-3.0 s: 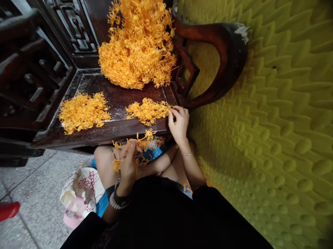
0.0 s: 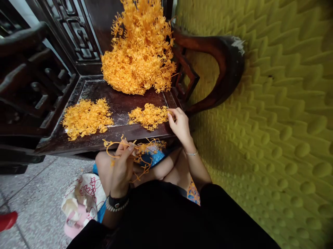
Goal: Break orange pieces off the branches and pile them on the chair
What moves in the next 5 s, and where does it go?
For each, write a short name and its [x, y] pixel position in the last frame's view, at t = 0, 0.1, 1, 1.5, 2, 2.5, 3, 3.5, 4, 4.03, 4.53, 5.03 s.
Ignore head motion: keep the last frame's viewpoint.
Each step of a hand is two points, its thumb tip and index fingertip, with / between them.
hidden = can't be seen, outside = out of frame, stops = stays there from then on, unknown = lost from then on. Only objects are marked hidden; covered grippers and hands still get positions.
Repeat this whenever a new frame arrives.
orange plastic branch: [131, 152] [130, 152] [138, 151] [141, 162] [143, 164] [148, 177] [138, 164] [141, 158] [140, 154] [140, 154] [142, 152] [146, 150]
small orange sprig: hidden hidden hidden hidden [161, 164] [163, 133] [165, 110] [168, 110] hidden hidden hidden hidden
left hand: [134, 144]/[129, 148] [134, 145]/[129, 150] [141, 144]/[138, 144] [143, 151]/[134, 157] [148, 156]/[138, 159] [134, 150]/[134, 159] [146, 151]/[147, 157] [146, 148]/[151, 137] [155, 151]/[152, 145] [156, 152]/[153, 146] [158, 155]/[160, 150] [161, 157]/[162, 165]
right hand: [169, 114]/[165, 112] [168, 114]/[164, 110] [145, 154]/[147, 159] [152, 158]/[151, 168] [158, 162]/[154, 171] unknown

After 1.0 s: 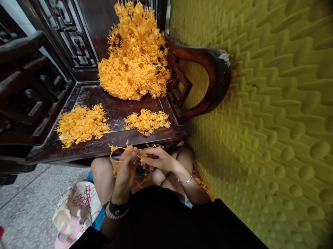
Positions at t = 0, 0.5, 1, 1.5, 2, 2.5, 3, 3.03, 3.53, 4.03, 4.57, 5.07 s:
orange plastic branch: [133, 158] [137, 168] [139, 170] [144, 184] [133, 170] [137, 164] [136, 160] [136, 160] [138, 158] [141, 156] [135, 158] [133, 159]
small orange sprig: hidden hidden [157, 170] [159, 138] [160, 115] [163, 116] hidden hidden hidden hidden hidden hidden
left hand: [137, 150]/[134, 150] [139, 157]/[129, 163] [143, 163]/[133, 166] [130, 156]/[130, 165] [141, 157]/[143, 163] [142, 154]/[147, 142] [150, 157]/[148, 151] [151, 158]/[149, 151] [154, 161]/[155, 156] [156, 163]/[157, 171] [145, 169]/[153, 175] [138, 170]/[144, 172]
right hand: [141, 161]/[143, 165] [147, 164]/[147, 174] [154, 168]/[150, 177] unknown

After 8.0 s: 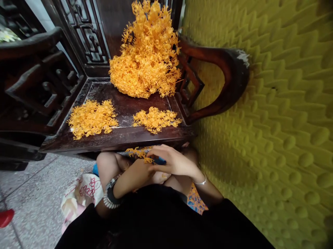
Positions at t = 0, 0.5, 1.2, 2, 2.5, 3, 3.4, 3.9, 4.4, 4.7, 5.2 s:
orange plastic branch: [142, 156] [146, 151] [135, 155] [140, 152] [141, 154] [121, 156] [138, 151] [139, 151] [152, 156] [152, 157] [134, 155]
small orange sprig: hidden [154, 150] [184, 156] hidden hidden [160, 166] [173, 117] [171, 115] hidden hidden hidden
small orange sprig: hidden hidden hidden hidden hidden hidden hidden hidden hidden [167, 158] [160, 148]
left hand: [160, 169]/[156, 167] [147, 155]/[150, 150] [143, 158]/[141, 166] [148, 157]/[148, 156] [143, 153]/[142, 158] [123, 148]/[122, 160] [142, 151]/[144, 155] [144, 148]/[144, 162] [155, 157]/[154, 168] [148, 160]/[141, 176] [136, 154]/[134, 170]
right hand: [149, 165]/[148, 160] [154, 149]/[154, 157] [185, 147]/[182, 159] [161, 159]/[153, 163] [148, 161]/[150, 169] [159, 164]/[155, 171] [171, 116]/[169, 116] [169, 121]/[167, 120] [168, 151]/[169, 162] [167, 145]/[166, 162] [163, 146]/[154, 142]

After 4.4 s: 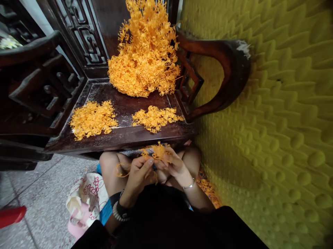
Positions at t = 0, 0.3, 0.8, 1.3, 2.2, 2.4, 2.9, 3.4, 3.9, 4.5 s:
orange plastic branch: [150, 156] [150, 157] [132, 156] [137, 152] [135, 162] [141, 162] [137, 164] [134, 164] [137, 157] [138, 153]
small orange sprig: hidden [166, 158] [158, 148] [171, 112] hidden hidden hidden hidden hidden hidden
small orange sprig: hidden hidden hidden hidden [156, 146] [161, 147] [232, 131] [176, 115] [175, 116] hidden
left hand: [152, 157]/[152, 169] [145, 160]/[140, 176] [133, 154]/[132, 170] [140, 152]/[139, 165] [150, 156]/[153, 163] [153, 156]/[155, 167] [147, 160]/[144, 176] [151, 156]/[148, 169] [155, 153]/[151, 165] [155, 154]/[152, 165]
right hand: [165, 151]/[167, 162] [166, 145]/[165, 162] [160, 146]/[152, 142] [172, 115]/[168, 116] [150, 145]/[151, 154] [159, 144]/[157, 153] [228, 124]/[211, 135] [176, 115]/[172, 113] [176, 119]/[173, 115] [173, 133]/[170, 130]

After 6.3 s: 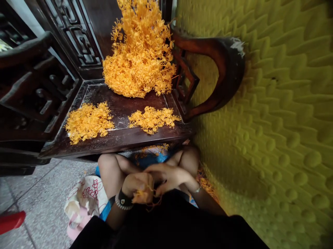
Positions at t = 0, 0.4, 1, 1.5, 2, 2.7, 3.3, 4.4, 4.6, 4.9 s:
orange plastic branch: [146, 195] [175, 178] hidden hidden hidden hidden hidden hidden hidden hidden
orange plastic branch: hidden hidden hidden [146, 169] [140, 166] [149, 151] [150, 164] [141, 154] [140, 156] [139, 158]
left hand: [150, 186]/[143, 201] [156, 157]/[156, 157] [147, 154]/[148, 153] [140, 176]/[142, 178] [124, 147]/[139, 158] [138, 160]/[137, 158] [137, 180]/[134, 142] [146, 156]/[144, 162] [145, 158]/[145, 167] [138, 160]/[141, 173]

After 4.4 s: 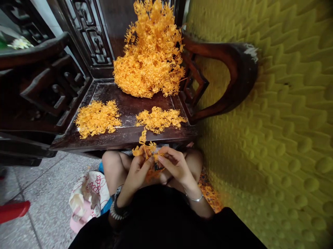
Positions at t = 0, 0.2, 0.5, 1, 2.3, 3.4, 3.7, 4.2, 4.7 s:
orange plastic branch: [148, 152] [148, 154] [148, 155] [138, 155] [148, 159] [163, 185] [153, 170] [149, 155] [151, 166]
small orange sprig: hidden hidden [155, 165] [162, 158] hidden [156, 161] [211, 144] [162, 152] [167, 154]
left hand: [153, 155]/[150, 161] [153, 156]/[151, 166] [146, 157]/[147, 170] [146, 156]/[145, 171] [149, 156]/[150, 168] [168, 170]/[171, 177] [154, 159]/[161, 164] [149, 158]/[153, 169] [151, 173]/[149, 193]
right hand: [157, 156]/[157, 160] [157, 156]/[158, 163] [158, 160]/[158, 168] [166, 153]/[163, 161] [150, 158]/[154, 164] [161, 157]/[152, 166] [204, 145]/[204, 137] [166, 152]/[156, 154] [169, 154]/[171, 168]

